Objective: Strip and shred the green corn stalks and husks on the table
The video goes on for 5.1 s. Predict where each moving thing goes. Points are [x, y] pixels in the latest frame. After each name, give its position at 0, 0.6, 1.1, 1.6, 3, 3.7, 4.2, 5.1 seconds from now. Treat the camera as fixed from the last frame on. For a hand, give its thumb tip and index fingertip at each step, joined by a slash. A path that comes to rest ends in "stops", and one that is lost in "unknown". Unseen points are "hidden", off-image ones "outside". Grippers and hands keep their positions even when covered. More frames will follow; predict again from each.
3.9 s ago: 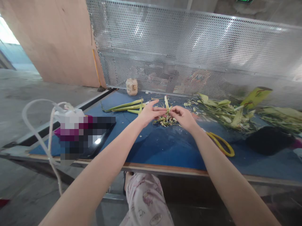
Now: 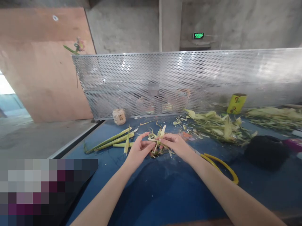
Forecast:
narrow pale corn husk strip: [159, 139] [162, 139] [157, 138] [156, 142] [167, 162] stops
wide green corn husk: [127, 143] [127, 143] [127, 143] [127, 143] hidden [151, 150] [155, 142] [153, 146]
left hand: [157, 143]/[151, 133] [159, 146]/[152, 134] [160, 150]/[154, 137] [159, 150]/[154, 138] unknown
right hand: [160, 140]/[155, 140] [161, 138]/[156, 138] [158, 145]/[155, 144] [161, 144]/[159, 145] [170, 140]/[167, 144] [154, 149]/[151, 138] [157, 148]/[160, 146] [158, 150]/[157, 151]

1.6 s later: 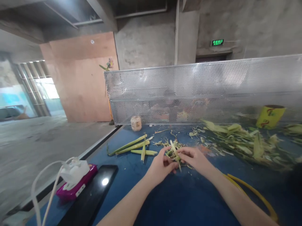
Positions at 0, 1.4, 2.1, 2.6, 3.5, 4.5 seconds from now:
narrow pale corn husk strip: [176, 154] [189, 179] stops
wide green corn husk: [143, 151] hidden [170, 162] [174, 154] [172, 158] [174, 174]
right hand: [178, 156]/[176, 156] [188, 153]/[184, 157] [173, 161]/[169, 149] [176, 160]/[179, 159] [177, 163]/[176, 164] [175, 159]/[176, 165]

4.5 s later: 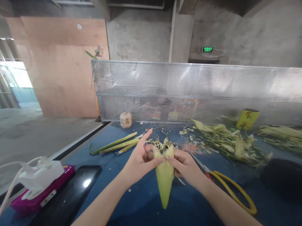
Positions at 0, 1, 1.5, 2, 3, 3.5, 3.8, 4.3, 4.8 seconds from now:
wide green corn husk: [165, 174] [165, 180] [168, 180] [165, 175] [166, 174] [172, 169] [172, 167] [169, 166] [155, 153]
left hand: [163, 158]/[152, 130] [163, 161]/[156, 133] [166, 159]/[157, 132] [165, 160]/[152, 136] [165, 157]/[152, 131] [166, 161]/[148, 133] [168, 163]/[149, 133] [171, 171]/[149, 139] [163, 160]/[143, 126]
right hand: [166, 157]/[167, 163] [164, 161]/[168, 168] [165, 158]/[168, 164] [165, 154]/[167, 161] [166, 153]/[168, 157] [171, 147]/[171, 151] [171, 147]/[171, 151] [173, 147]/[175, 153] [186, 137]/[187, 144]

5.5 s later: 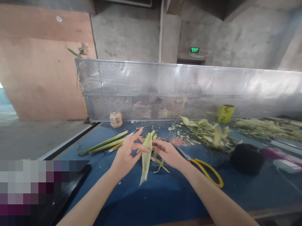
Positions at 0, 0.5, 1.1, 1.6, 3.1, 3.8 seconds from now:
wide green corn husk: [147, 156] [150, 151] [149, 146] [150, 146] [149, 146] [140, 143]
left hand: [141, 148]/[140, 127] [143, 149]/[146, 132] [150, 152]/[132, 129] [150, 151]/[136, 133] [146, 150]/[139, 132] [132, 145]/[127, 129]
right hand: [153, 148]/[146, 143] [149, 152]/[148, 152] [150, 147]/[152, 150] [151, 146]/[150, 148] [152, 149]/[152, 146] [159, 139]/[159, 142]

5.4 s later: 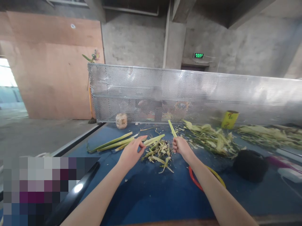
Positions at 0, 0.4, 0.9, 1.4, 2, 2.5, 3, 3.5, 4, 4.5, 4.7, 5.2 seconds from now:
wide green corn husk: [154, 140] [161, 145] [159, 159] [156, 162] [158, 156] [155, 156] [148, 146] [149, 147] [150, 147] [150, 139] stops
rolled green corn husk strip: [173, 131] [172, 132] [163, 136] [158, 139] [165, 134] [162, 137] hidden hidden hidden hidden hidden hidden
left hand: [144, 147]/[147, 138] [155, 157]/[160, 149] [157, 155]/[155, 142] [157, 150]/[151, 138] [154, 149]/[148, 135] [153, 148]/[145, 132] [147, 145]/[139, 133] [142, 138]/[142, 133] [152, 147]/[145, 134] [139, 138]/[131, 130] [136, 137]/[128, 129] [137, 138]/[132, 130]
right hand: [172, 138]/[174, 141] [162, 143]/[168, 142] [157, 152]/[161, 149] [157, 155]/[162, 153] [159, 149]/[166, 148] [159, 148]/[164, 150] [159, 148]/[157, 149] [161, 150]/[159, 152] [163, 147]/[162, 150] [169, 140]/[168, 143] stops

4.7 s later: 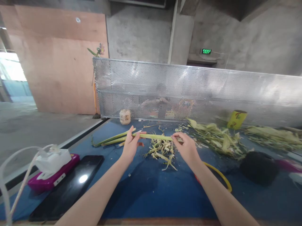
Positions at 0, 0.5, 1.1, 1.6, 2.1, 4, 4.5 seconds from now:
wide green corn husk: [154, 137] [154, 136] [157, 140] [156, 143] [154, 139] [151, 136] [154, 138]
left hand: [140, 133]/[132, 125] [141, 134]/[136, 126] [150, 138]/[147, 129] [153, 141]/[144, 129] [149, 137]/[139, 125] [148, 140]/[148, 128] [150, 141]/[151, 131]
right hand: [174, 137]/[172, 139] [173, 137]/[172, 139] [171, 139]/[173, 143] [166, 145]/[168, 147] [167, 142]/[165, 139] [175, 187]/[173, 181] [222, 175]/[214, 172]

